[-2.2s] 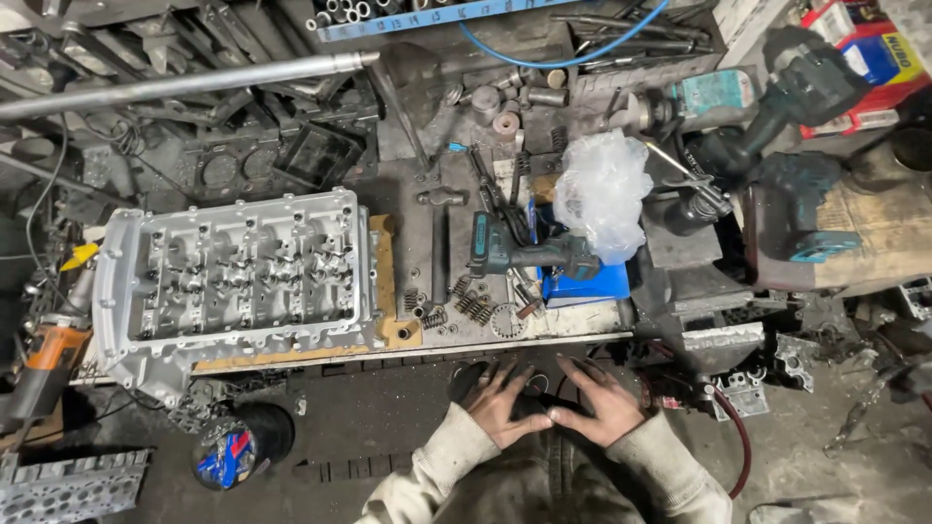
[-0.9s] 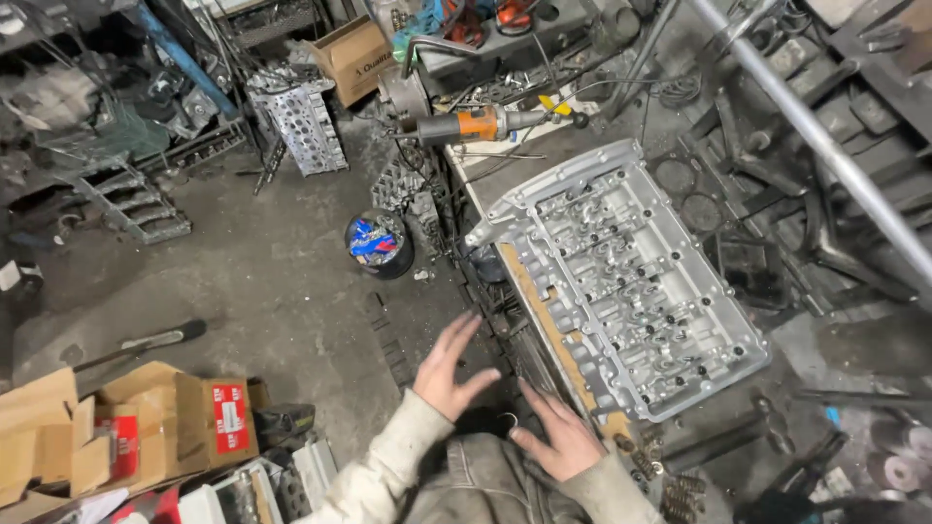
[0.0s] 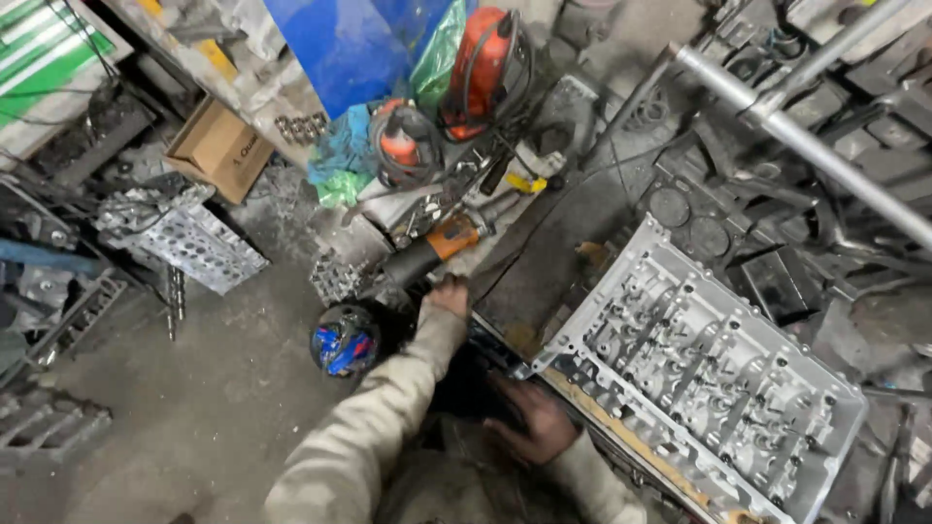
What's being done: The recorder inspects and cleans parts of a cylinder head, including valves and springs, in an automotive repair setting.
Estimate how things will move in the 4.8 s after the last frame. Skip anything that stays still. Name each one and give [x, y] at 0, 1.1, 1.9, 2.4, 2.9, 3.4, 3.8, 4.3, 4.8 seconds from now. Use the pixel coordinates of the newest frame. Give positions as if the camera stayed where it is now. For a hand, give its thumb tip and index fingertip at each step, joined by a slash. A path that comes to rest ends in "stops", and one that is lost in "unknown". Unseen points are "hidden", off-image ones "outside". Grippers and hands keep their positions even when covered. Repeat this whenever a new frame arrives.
left hand: [460, 298]/[461, 285] outside outside outside outside outside outside outside outside
right hand: [494, 431]/[499, 382] outside outside outside outside outside outside outside outside

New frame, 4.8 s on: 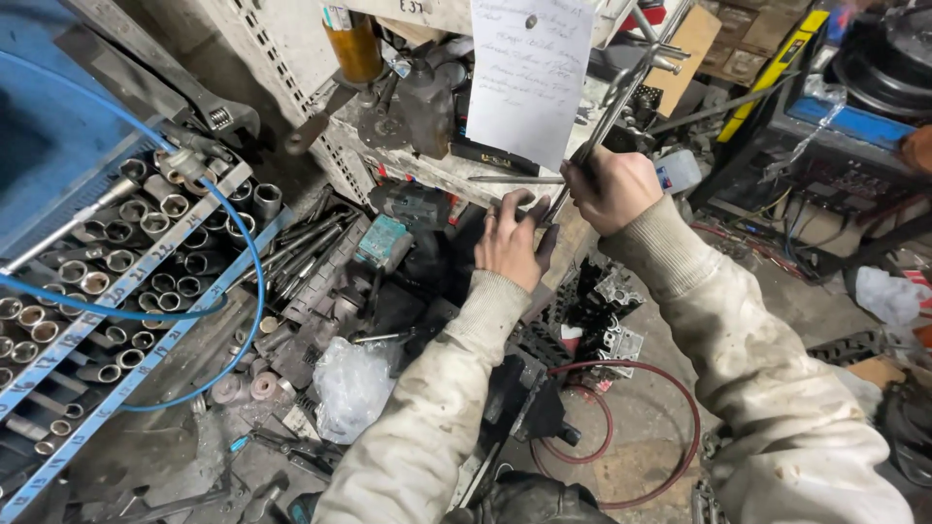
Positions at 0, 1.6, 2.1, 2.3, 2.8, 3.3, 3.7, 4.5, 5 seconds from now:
long thin metal rod: [597, 137] hidden hidden hidden outside outside outside outside outside
long steel forceps: hidden [627, 234] outside outside outside outside outside outside outside
right hand: [567, 170]/[584, 169] [638, 251]/[629, 256] outside outside outside outside outside outside outside

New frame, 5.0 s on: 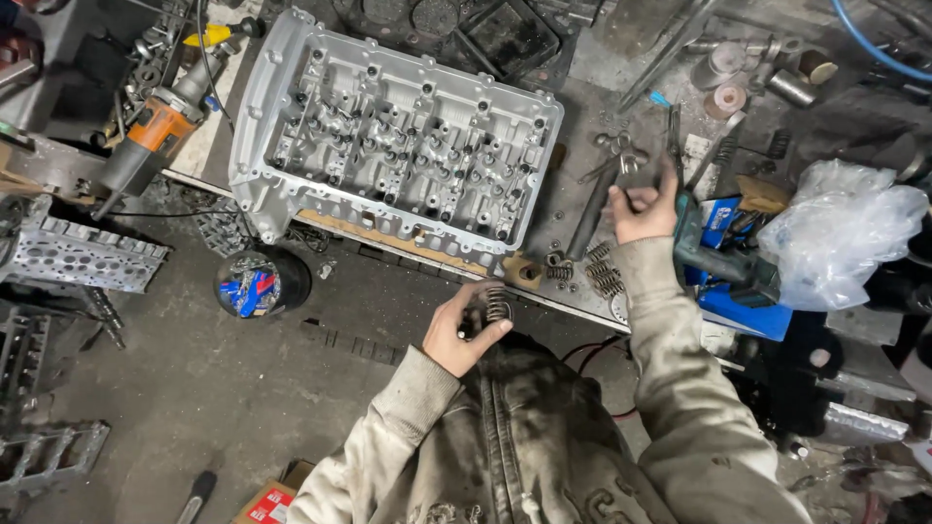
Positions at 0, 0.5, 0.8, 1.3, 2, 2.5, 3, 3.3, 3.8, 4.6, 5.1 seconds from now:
long thin metal rod: [467, 327] [511, 354] [530, 356] [542, 397] [612, 406] [640, 401] [645, 413] [640, 416] [642, 417] [643, 425] [643, 428]
long steel forceps: [615, 164] [594, 126] stops
coiled valve spring: [497, 304] [548, 342] [499, 314] [517, 380] [569, 348] [625, 393] [625, 401] [624, 407] [628, 405] [625, 412] [624, 412]
coiled valve spring: hidden hidden hidden hidden hidden [555, 276] [557, 281] [573, 327] [609, 364] [610, 371] [607, 373]
coiled valve spring: [559, 271] [559, 271] [559, 271] [559, 271] [559, 271] [559, 271] [559, 271] [559, 271] [567, 272] [588, 349] [584, 351]
left hand: [511, 325]/[499, 286] [569, 362]/[577, 337] [533, 348]/[542, 304] [536, 402]/[533, 365] [554, 301]/[550, 274] [548, 275]/[549, 260] [550, 271]/[553, 257] [566, 286]/[564, 269] [573, 266]/[567, 260] [564, 287]/[561, 267] [574, 287]/[580, 271]
right hand: [614, 192]/[656, 162] [527, 363]/[525, 345] [534, 356]/[536, 347] [555, 405]/[556, 404] [620, 399]/[610, 405] [643, 408]/[646, 403] [642, 418]/[645, 412] [642, 421]/[646, 417] [645, 426]/[646, 423] stops

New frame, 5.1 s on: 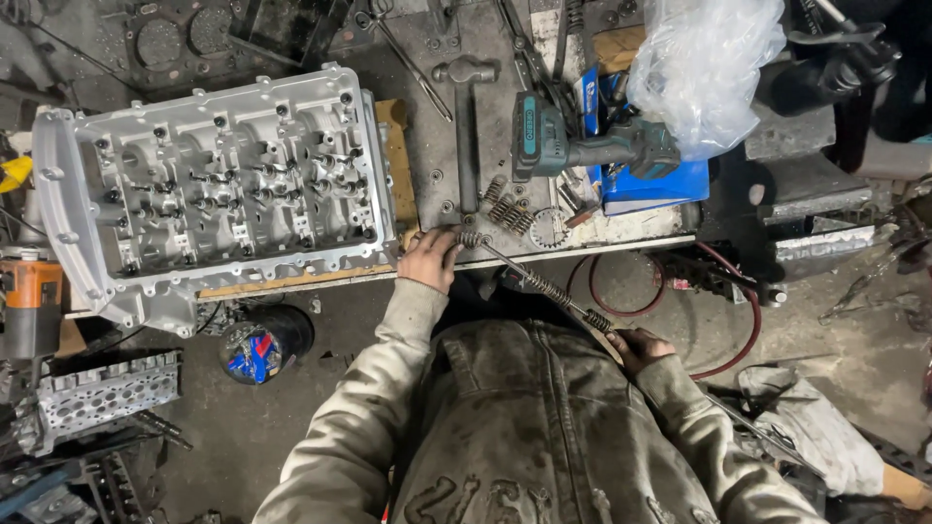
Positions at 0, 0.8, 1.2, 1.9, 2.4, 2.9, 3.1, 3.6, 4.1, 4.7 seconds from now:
long thin metal rod: [612, 332] [612, 321] [614, 321] [615, 322] [615, 320] [617, 317] [616, 316] [627, 320] stops
coiled valve spring: [597, 320] [603, 309] [605, 311] [605, 308] [606, 308] [608, 306] [609, 305] [621, 306] stops
coiled valve spring: [558, 295] [577, 282] [578, 283] [577, 279] [576, 276] [579, 274] [581, 270] [601, 270] stops
coiled valve spring: [536, 281] [559, 265] [558, 263] [560, 261] [560, 259] [563, 255] [567, 253] [587, 249] stops
left hand: [459, 247]/[457, 228] [473, 251]/[464, 233] [486, 249]/[477, 230] [472, 236]/[462, 227] [471, 241]/[465, 231] [483, 232]/[475, 221] [508, 213]/[502, 199] [516, 203]/[519, 195] [505, 202]/[521, 192] [516, 194]/[509, 183]
right hand: [611, 338]/[615, 330] [614, 329]/[620, 325] [616, 329]/[621, 324] [614, 327]/[620, 323] [615, 326]/[622, 324] [615, 324]/[625, 324] [618, 324]/[625, 324] [627, 324]/[633, 323] stops

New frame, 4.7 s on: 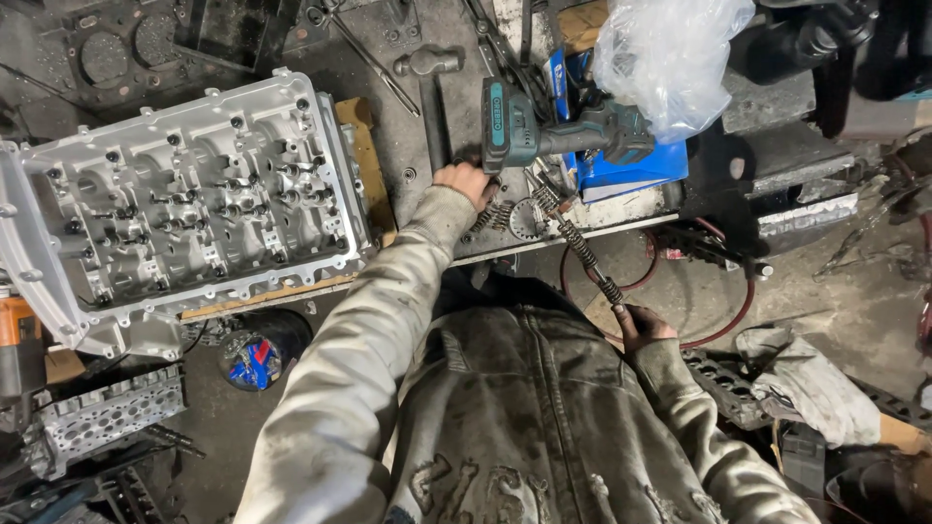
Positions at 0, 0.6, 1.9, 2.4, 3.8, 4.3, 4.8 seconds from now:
long thin metal rod: [619, 306] [617, 303] [616, 304] [616, 304] [597, 320] [614, 311] [601, 319]
coiled valve spring: [610, 291] [609, 288] [608, 290] [609, 290] [575, 308] [605, 297] [587, 305]
coiled valve spring: [585, 255] [585, 252] [583, 255] [584, 254] [541, 292] [581, 269] [552, 280]
coiled valve spring: [571, 233] [569, 230] [568, 234] [569, 234] [516, 282] [565, 251] [532, 265]
coiled valve spring: hidden hidden hidden hidden [492, 271] [554, 239] [558, 246]
coiled valve spring: hidden hidden hidden hidden [464, 210] [463, 213] [437, 203]
left hand: [494, 190]/[486, 178] [479, 192]/[493, 180] [496, 194]/[497, 188] [483, 206]/[490, 203] [458, 265]/[438, 226] [478, 237]/[467, 220] [441, 216]/[430, 190]
right hand: [617, 309]/[625, 309] [616, 309]/[620, 307] [616, 310]/[623, 309] [616, 308]/[622, 309] [588, 328]/[601, 313] [612, 319]/[619, 311] [602, 322]/[605, 316]

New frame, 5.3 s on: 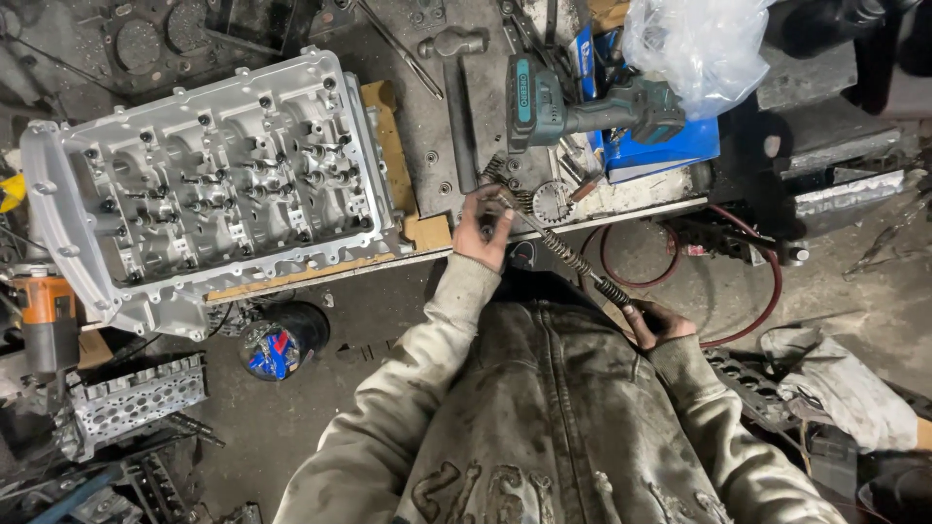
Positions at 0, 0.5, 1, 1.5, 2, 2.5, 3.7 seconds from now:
long thin metal rod: [626, 306] [647, 312] [647, 310] [635, 298] [636, 298] [608, 291] outside
coiled valve spring: [613, 293] [637, 302] [637, 299] [609, 280] [623, 284] [595, 282] [193, 523]
coiled valve spring: [578, 263] [624, 282] [620, 281] [587, 266] [604, 265] [574, 266] outside
coiled valve spring: [559, 247] [610, 262] [604, 262] [566, 252] [586, 247] [555, 249] outside
coiled valve spring: [592, 237] [597, 244] [587, 245] [545, 238] [569, 227] [535, 233] outside
coiled valve spring: [495, 204] [587, 227] [571, 226] [525, 223] [551, 209] [517, 218] outside
coiled valve spring: [521, 201] [512, 204] [505, 182] [469, 193] [535, 194] [498, 203] outside
coiled valve spring: [494, 167] [494, 167] [494, 167] [494, 167] [487, 157] [385, 180] outside
left hand: [507, 212]/[494, 188] [543, 209]/[507, 200] [503, 189]/[494, 202] [474, 190]/[474, 197] [508, 189]/[505, 151] [412, 175]/[403, 164] outside
right hand: [629, 309]/[634, 300] [655, 307]/[652, 310] [657, 297]/[654, 309] [627, 273]/[629, 288] [641, 278]/[638, 291] [611, 277]/[611, 291] [167, 513]/[177, 502]

